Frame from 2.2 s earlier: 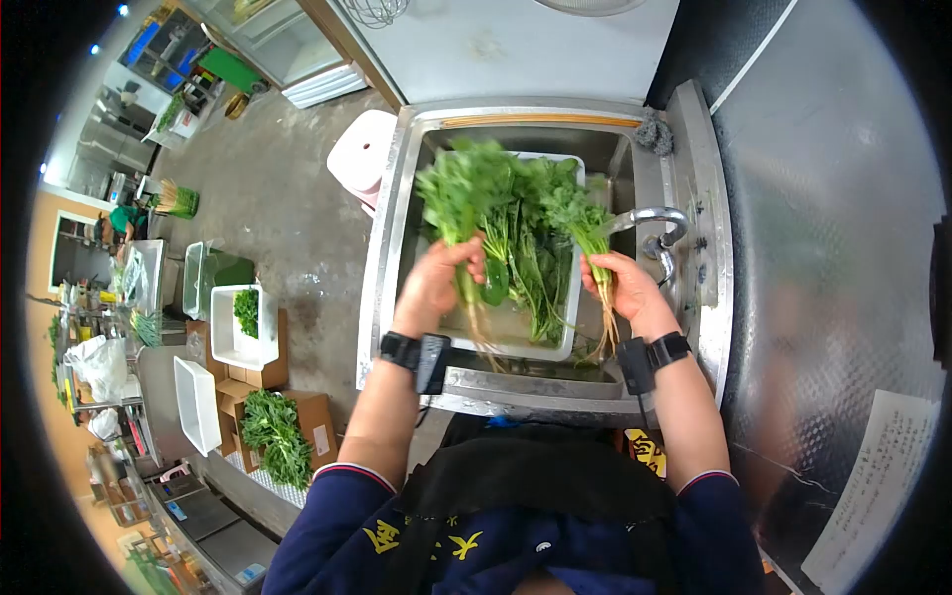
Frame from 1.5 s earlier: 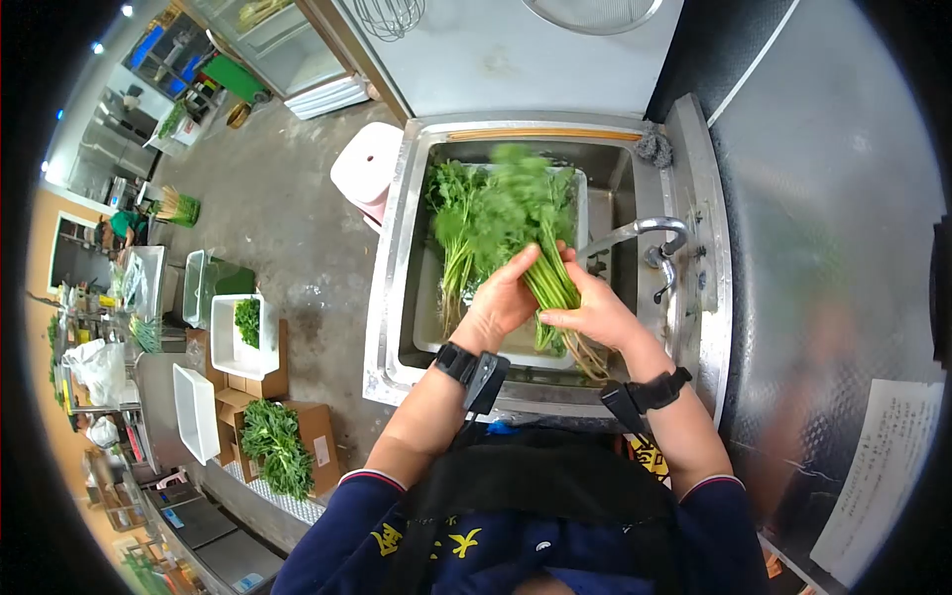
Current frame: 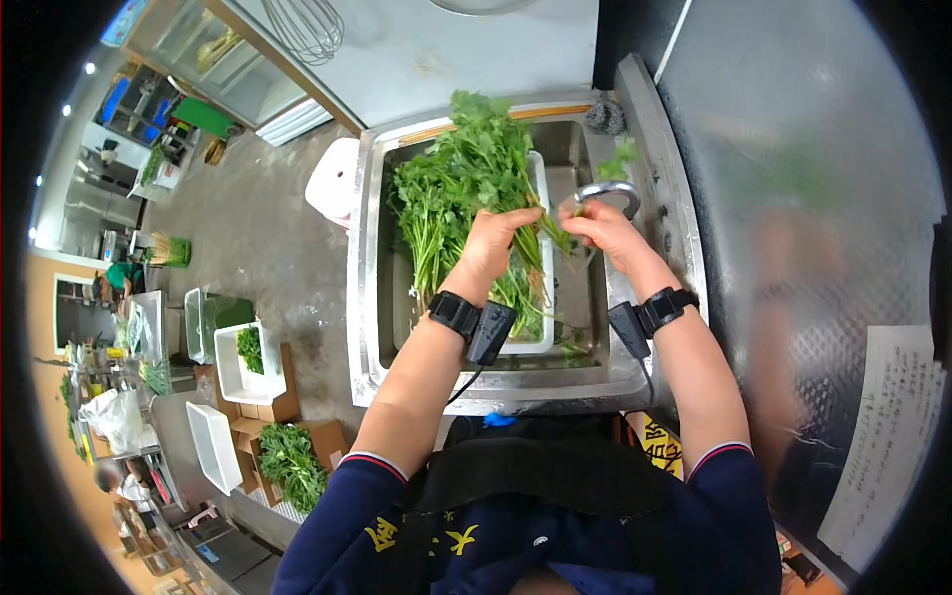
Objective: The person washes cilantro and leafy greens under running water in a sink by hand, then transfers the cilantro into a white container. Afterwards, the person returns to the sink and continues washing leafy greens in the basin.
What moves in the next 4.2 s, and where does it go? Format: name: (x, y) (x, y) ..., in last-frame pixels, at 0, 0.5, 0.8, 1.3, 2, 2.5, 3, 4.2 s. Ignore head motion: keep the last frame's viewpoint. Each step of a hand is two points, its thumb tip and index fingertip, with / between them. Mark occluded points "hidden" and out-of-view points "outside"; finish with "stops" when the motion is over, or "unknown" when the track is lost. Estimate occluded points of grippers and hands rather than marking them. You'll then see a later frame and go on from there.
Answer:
bunch of cilantro: (495, 178) (505, 175) (496, 168) (495, 167) (497, 203) (518, 189) (515, 184) (510, 181)
left hand: (535, 207)/(539, 204) (543, 212)/(541, 202) (540, 204)/(537, 186) (530, 203)/(532, 194) (515, 206)/(520, 203) (531, 209)/(536, 211) (536, 214)/(518, 211) (530, 209)/(533, 205)
right hand: (564, 218)/(562, 218) (555, 230)/(559, 226) (558, 216)/(556, 216) (558, 199)/(554, 208) (564, 221)/(553, 222) (549, 222)/(552, 224) stops

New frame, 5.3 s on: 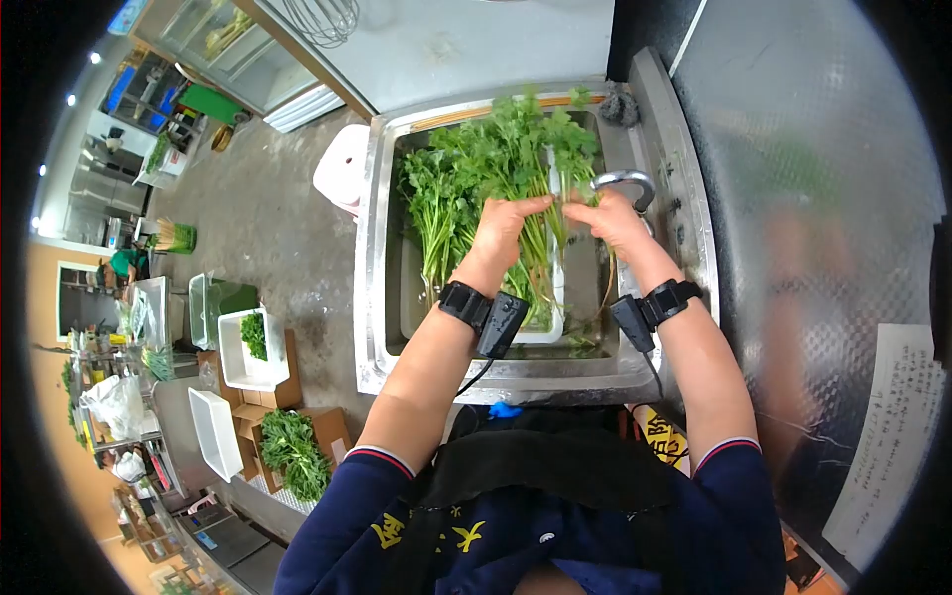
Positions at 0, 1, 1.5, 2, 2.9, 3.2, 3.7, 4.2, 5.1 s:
left hand: (546, 195)/(550, 192) (544, 186)/(550, 189) (556, 204)/(554, 208) (541, 200)/(547, 199) (540, 209)/(544, 206) (537, 205)/(545, 203) (550, 206)/(554, 212) (546, 200)/(548, 208) (550, 197)/(549, 199)

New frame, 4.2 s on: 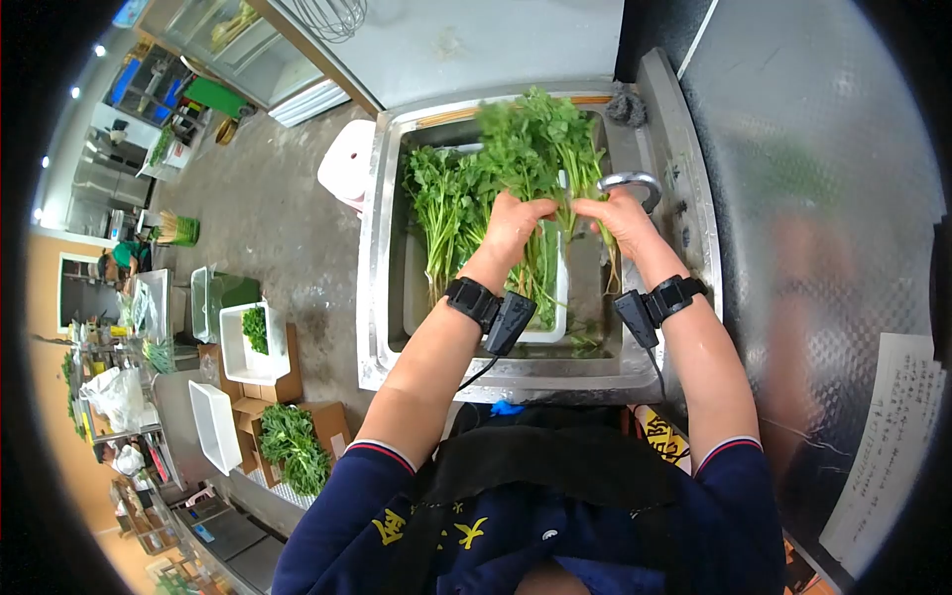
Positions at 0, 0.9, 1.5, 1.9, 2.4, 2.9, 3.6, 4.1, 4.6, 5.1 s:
bunch of cilantro: (538, 161) (541, 161) (545, 166) (558, 172) (531, 211) (550, 206) (557, 177) (553, 167) (563, 172) (570, 166)
left hand: (553, 199)/(554, 207) (557, 197)/(555, 199) (567, 194)/(567, 197) (578, 201)/(579, 204) (539, 236)/(543, 243) (551, 224)/(557, 226) (561, 204)/(563, 204) (562, 198)/(563, 203) (571, 212)/(567, 217) (569, 202)/(570, 202)
right hand: (576, 202)/(578, 193) (582, 196)/(590, 192) (584, 189)/(596, 191) (576, 182)/(574, 193) (568, 247)/(567, 255) (563, 259)/(562, 263) (580, 203)/(590, 216) (577, 203)/(581, 205) (578, 205)/(583, 210) (585, 197)/(590, 202)

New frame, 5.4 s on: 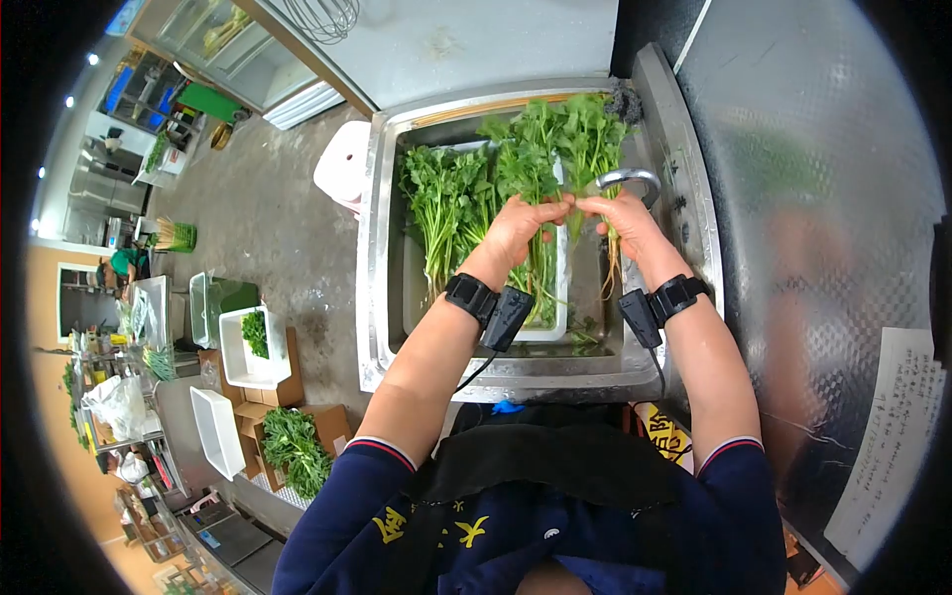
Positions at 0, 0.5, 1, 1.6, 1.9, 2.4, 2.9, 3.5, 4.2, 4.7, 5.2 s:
bunch of cilantro: (573, 164) (573, 163) (574, 164) (567, 165) (570, 166) (547, 203) (568, 180) (571, 176) (584, 162) stops
left hand: (568, 200)/(568, 197) (564, 200)/(569, 200) (564, 190)/(573, 197) (574, 201)/(574, 201) (577, 199)/(576, 199) (532, 203)/(542, 219) (558, 177)/(577, 185) (562, 208)/(569, 198) (562, 196)/(569, 192) (563, 202)/(563, 197) (564, 203)/(565, 207)
right hand: (579, 198)/(588, 200) (582, 199)/(587, 194) (581, 204)/(587, 196) (577, 189)/(581, 197) (574, 183)/(569, 194) (578, 225)/(578, 234) (575, 212)/(582, 218) (575, 211)/(578, 209) (585, 199)/(595, 208) stops

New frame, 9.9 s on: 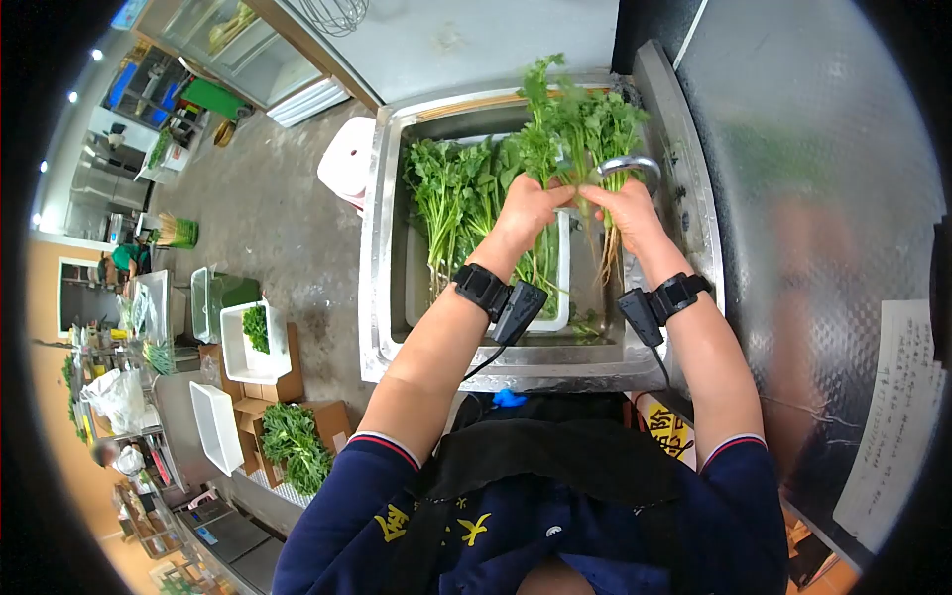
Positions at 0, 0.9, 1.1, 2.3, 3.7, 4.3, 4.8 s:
bunch of cilantro: (595, 149) (590, 160) (578, 163) (609, 147) (601, 148) (587, 154) (559, 182)
left hand: (575, 186)/(572, 199) (566, 193)/(565, 203) (570, 198)/(563, 210) (569, 196)/(577, 199) (567, 189)/(576, 196) (571, 196)/(575, 193) (535, 203)/(528, 188)
right hand: (583, 185)/(590, 188) (579, 185)/(575, 181) (573, 186)/(565, 192) (591, 175)/(599, 183) (585, 183)/(592, 185) (577, 177)/(578, 181) (560, 181)/(549, 204)

